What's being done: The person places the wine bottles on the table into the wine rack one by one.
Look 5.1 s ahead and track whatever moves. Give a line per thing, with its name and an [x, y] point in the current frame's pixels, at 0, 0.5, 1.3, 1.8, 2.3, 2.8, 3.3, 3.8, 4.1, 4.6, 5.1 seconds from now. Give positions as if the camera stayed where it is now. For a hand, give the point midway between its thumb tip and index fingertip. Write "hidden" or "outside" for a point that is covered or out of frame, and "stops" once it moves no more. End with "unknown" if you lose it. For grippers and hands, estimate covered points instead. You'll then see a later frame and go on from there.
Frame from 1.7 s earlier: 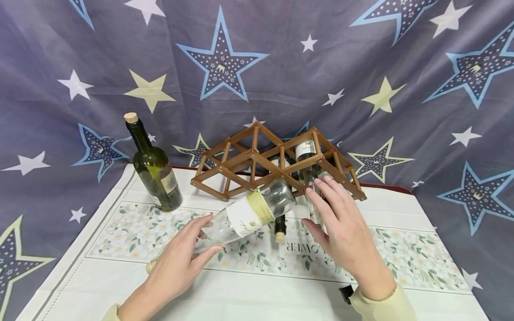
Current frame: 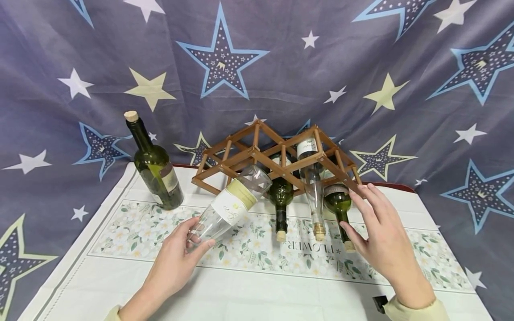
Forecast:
clear wine bottle with white and yellow-green label: [223, 211] [225, 211] [228, 211] [231, 210] [237, 208] [240, 207] [243, 201] [246, 195] [249, 190] [250, 185] [251, 181]
left hand: [202, 226] [206, 225] [211, 229] [213, 229] [219, 231] [222, 230] [224, 225] [229, 219] [231, 215] [233, 212] [236, 208]

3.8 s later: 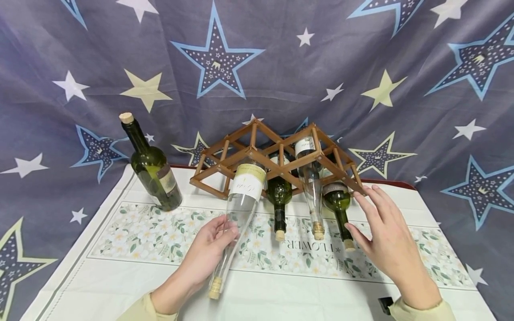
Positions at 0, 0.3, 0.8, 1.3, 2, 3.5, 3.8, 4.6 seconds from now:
clear wine bottle with white and yellow-green label: [244, 194] [246, 190] [248, 184] [249, 181] [250, 176] [251, 169] [251, 167] [251, 164]
left hand: [226, 219] [229, 215] [231, 212] [234, 208] [237, 202] [237, 190] [238, 188] [239, 184]

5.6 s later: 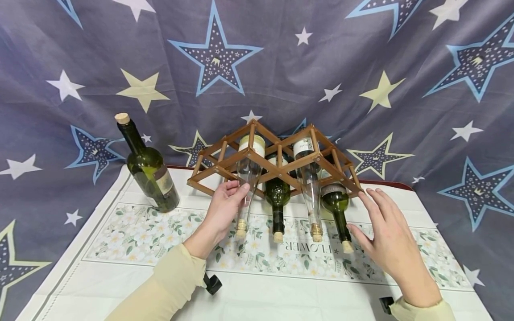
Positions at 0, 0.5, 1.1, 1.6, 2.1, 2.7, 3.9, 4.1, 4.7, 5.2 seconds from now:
left hand: [238, 183] [238, 182] [238, 182] [236, 183] [230, 184] [221, 184] [198, 183] [193, 182] [168, 180] [145, 177]

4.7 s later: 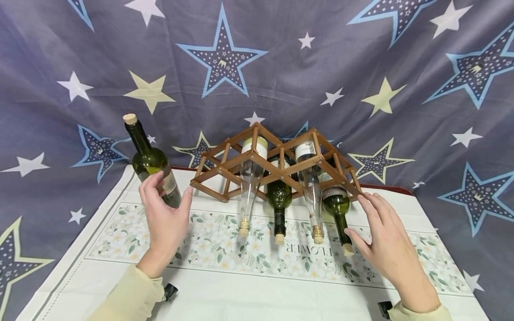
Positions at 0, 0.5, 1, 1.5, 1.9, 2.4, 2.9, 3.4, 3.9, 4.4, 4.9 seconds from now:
left hand: [172, 180] [150, 176] [147, 173] [149, 171] [149, 170] [152, 172] [152, 172] [151, 171] [148, 168] [146, 166] [151, 164]

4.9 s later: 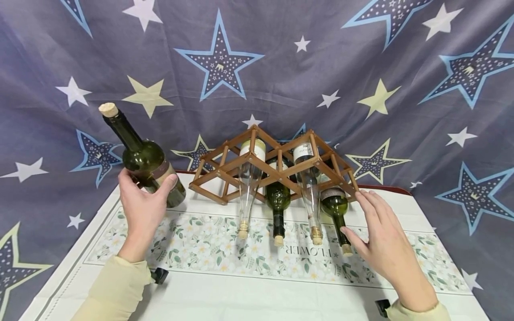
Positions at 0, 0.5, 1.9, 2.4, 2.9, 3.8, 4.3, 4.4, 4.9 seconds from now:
green wine bottle with brown and cream label: [149, 167] [155, 166] [170, 156] [176, 154] [181, 156] [201, 161] [216, 169] [219, 171] [233, 179]
left hand: [150, 167] [155, 166] [175, 158] [181, 158] [188, 158] [211, 166] [225, 171] [227, 173] [241, 184]
right hand: [342, 210] [340, 208] [320, 196] [311, 194] [303, 193] [293, 195] [283, 197] [282, 197] [277, 200]

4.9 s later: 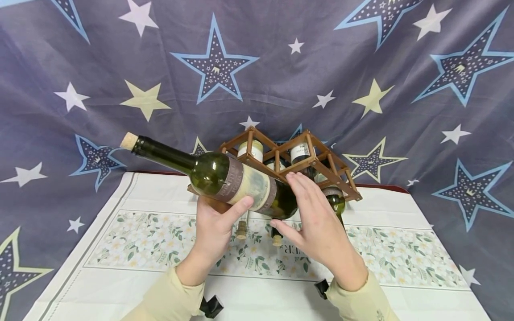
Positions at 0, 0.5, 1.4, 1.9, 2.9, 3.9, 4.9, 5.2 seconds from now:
green wine bottle with brown and cream label: [229, 179] [238, 187] [244, 188] [251, 186] [262, 180] [270, 178] [266, 188] [265, 189]
left hand: [237, 184] [247, 192] [251, 193] [251, 194] [236, 188] [221, 191] [214, 184] [218, 185]
right hand: [273, 199] [271, 201] [274, 200] [281, 197] [291, 192] [300, 189] [301, 194] [300, 194]

